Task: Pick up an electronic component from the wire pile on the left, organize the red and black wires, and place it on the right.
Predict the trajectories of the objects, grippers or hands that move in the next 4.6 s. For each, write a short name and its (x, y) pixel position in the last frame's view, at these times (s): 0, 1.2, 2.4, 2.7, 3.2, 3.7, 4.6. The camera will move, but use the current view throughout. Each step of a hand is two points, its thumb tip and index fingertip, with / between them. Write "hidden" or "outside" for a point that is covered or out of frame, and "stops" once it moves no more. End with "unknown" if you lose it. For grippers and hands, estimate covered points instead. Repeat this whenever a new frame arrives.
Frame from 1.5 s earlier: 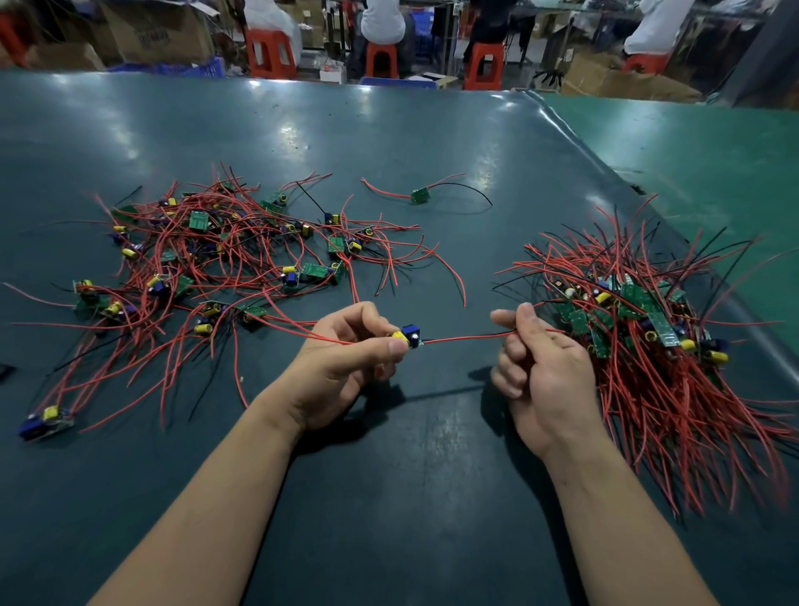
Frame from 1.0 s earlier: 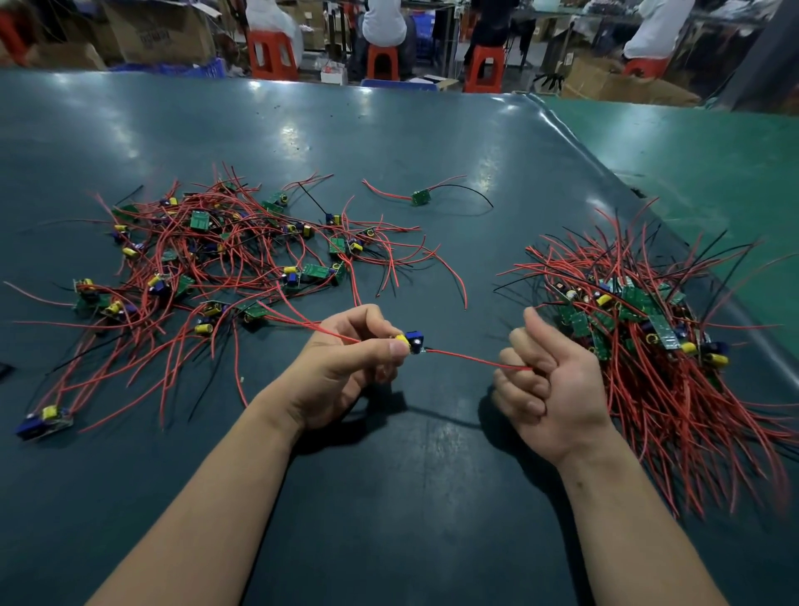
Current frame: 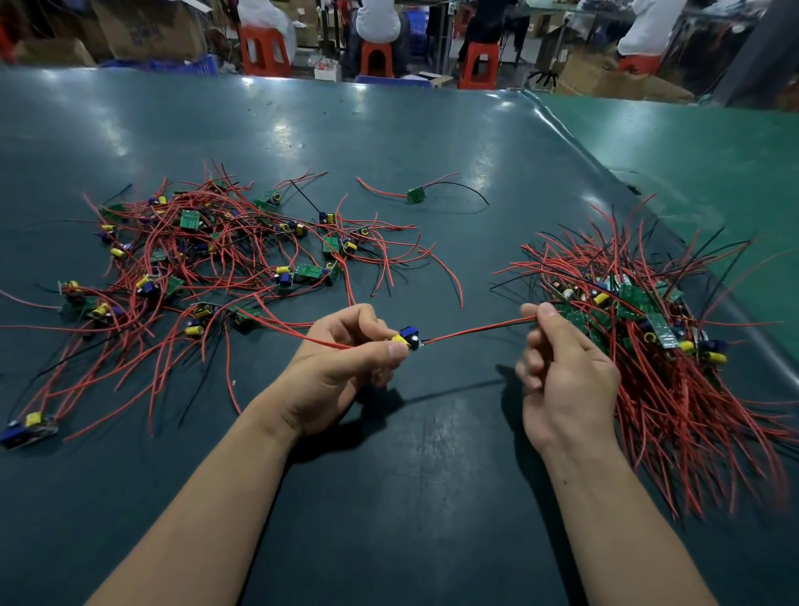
small circuit board with red and black wires: (407, 337) (437, 368) (452, 337) (680, 296) (696, 328) stops
small circuit board with red and black wires: (245, 317) (245, 317) (245, 317) (245, 317) (317, 309) (393, 300) (414, 328)
left hand: (401, 355)/(373, 339) (455, 341)/(442, 359) (407, 307)/(421, 307) (337, 289)/(343, 285) (270, 313)/(270, 292) (383, 294)/(382, 283) (439, 331)/(438, 329)
right hand: (539, 305)/(524, 309) (440, 334)/(425, 348) (440, 339)/(449, 365) (637, 268)/(598, 286) (470, 332)/(462, 362) (443, 350)/(433, 337) (450, 351)/(449, 322)

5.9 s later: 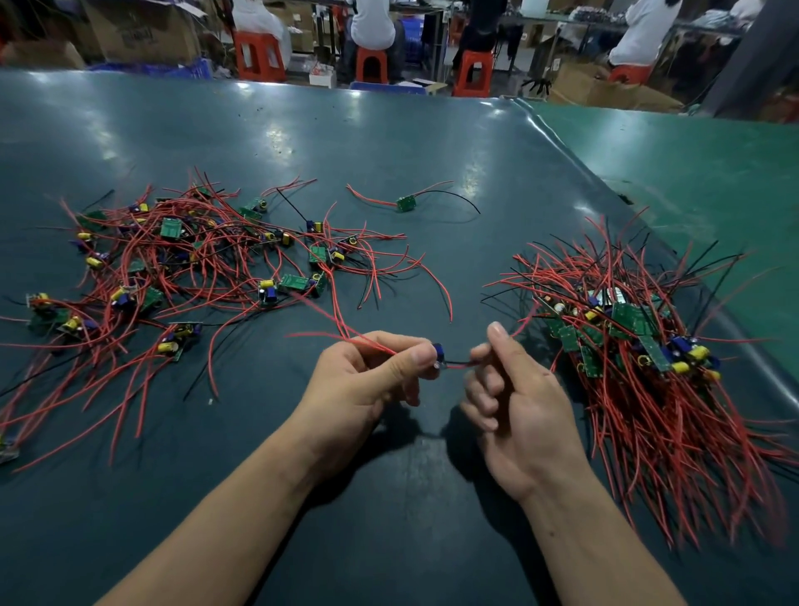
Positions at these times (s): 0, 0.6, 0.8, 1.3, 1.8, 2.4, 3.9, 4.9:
small circuit board with red and black wires: (434, 356) (430, 353) (423, 347) (424, 349) (354, 348) (397, 406) (477, 333) (623, 375)
left hand: (436, 356)/(438, 353) (444, 355)/(432, 354) (428, 348)/(422, 346) (421, 354)/(418, 342) (333, 285)/(367, 338) (427, 369)/(432, 418) (367, 304)/(389, 310) (315, 310)/(300, 271)
right hand: (489, 326)/(471, 354) (484, 327)/(471, 345) (550, 317)/(531, 342) (573, 324)/(557, 360) (604, 328)/(556, 373) (425, 365)/(404, 368) (461, 338)/(454, 331) (471, 332)/(457, 342)

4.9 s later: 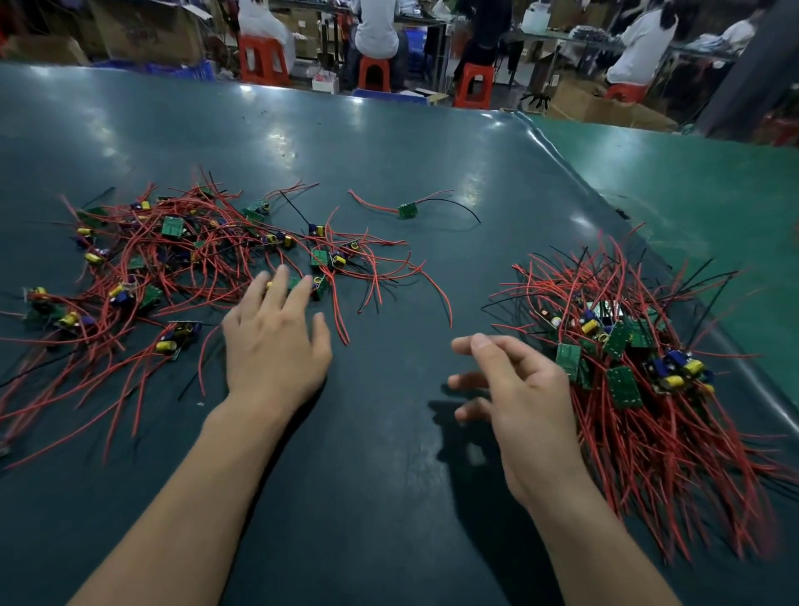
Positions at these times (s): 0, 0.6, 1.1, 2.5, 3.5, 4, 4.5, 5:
small circuit board with red and black wires: hidden (300, 290) (296, 258) (416, 288) (390, 346) (373, 362) (378, 300) (399, 301)
left hand: (317, 314)/(303, 274) (295, 289)/(293, 275) (287, 270)/(269, 214) (362, 274)/(335, 277) (408, 329)/(413, 337) (389, 345)/(404, 368) (369, 298)/(397, 287) (388, 315)/(391, 286)
right hand: (473, 339)/(459, 349) (412, 316)/(404, 332) (407, 314)/(402, 333) (440, 287)/(442, 292) (411, 313)/(403, 326) (469, 282)/(480, 306) (402, 320)/(390, 307) (414, 307)/(409, 298)

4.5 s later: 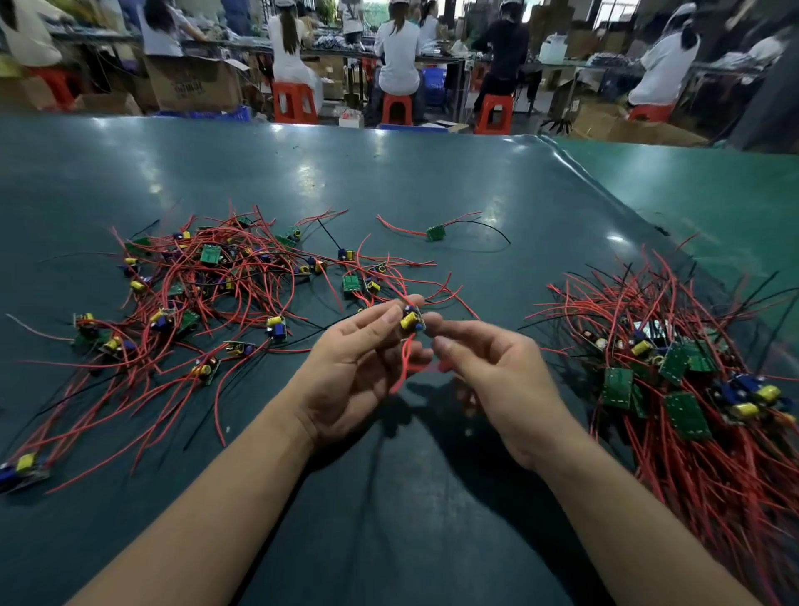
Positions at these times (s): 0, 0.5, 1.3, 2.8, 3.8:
small circuit board with red and black wires: (411, 320) (434, 321) (430, 332) (417, 322) (415, 322)
left hand: (402, 317)/(430, 306) (422, 336)/(424, 306) (435, 346)/(410, 339) (422, 334)/(402, 334) (426, 340)/(399, 343)
right hand: (435, 341)/(423, 327) (449, 327)/(444, 318) (454, 313)/(448, 322) (444, 320)/(452, 345) (587, 280)/(579, 296)

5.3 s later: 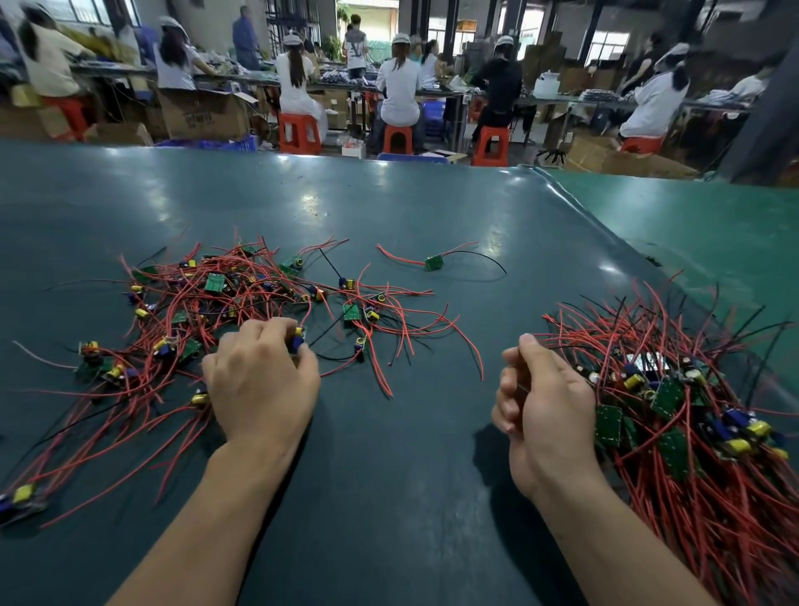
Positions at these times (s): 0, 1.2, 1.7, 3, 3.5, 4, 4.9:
small circuit board with red and black wires: (295, 339) (462, 342) (422, 333) (432, 429) (431, 396) (427, 434) (436, 367)
left hand: (298, 344)/(291, 327) (455, 381)/(447, 368) (411, 342)/(423, 334) (437, 426)/(430, 419) (430, 387)/(435, 391) (433, 423)/(421, 421) (431, 371)/(428, 353)
right hand: (520, 336)/(508, 359) (477, 349)/(470, 342) (437, 375)/(451, 374) (512, 332)/(502, 343) (438, 365)/(431, 385) (505, 335)/(502, 341) (453, 353)/(442, 355)

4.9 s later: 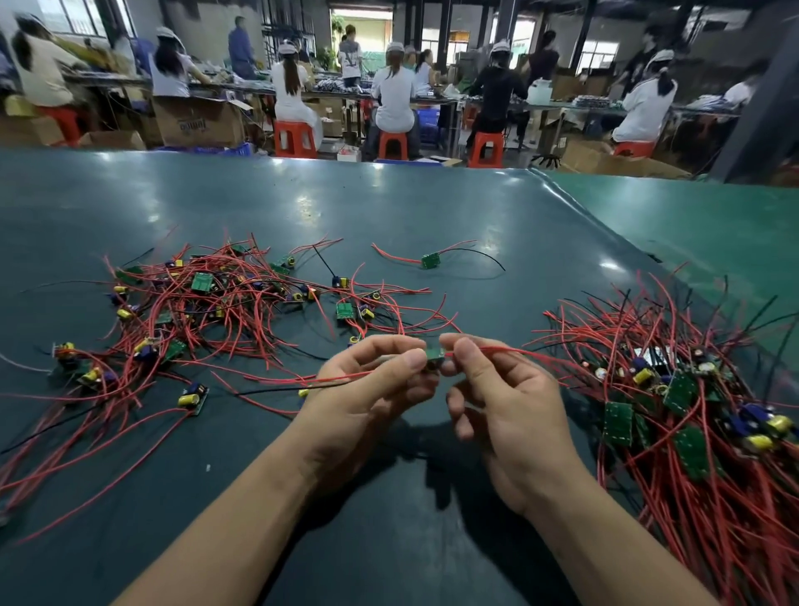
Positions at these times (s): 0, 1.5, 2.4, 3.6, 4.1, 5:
small circuit board with red and black wires: (432, 357) (400, 366) (417, 379) hidden hidden hidden
small circuit board with red and black wires: (305, 391) hidden hidden hidden (341, 349) (445, 373)
left hand: (427, 366)/(424, 348) (396, 382)/(392, 363) (410, 347)/(404, 380) (354, 370)/(294, 366) (365, 353)/(350, 337) (413, 384)/(432, 382)
right hand: (450, 347)/(438, 350) (530, 326)/(523, 313) (389, 393)/(396, 386) (455, 352)/(445, 405) (450, 355)/(443, 394) (452, 344)/(434, 374)

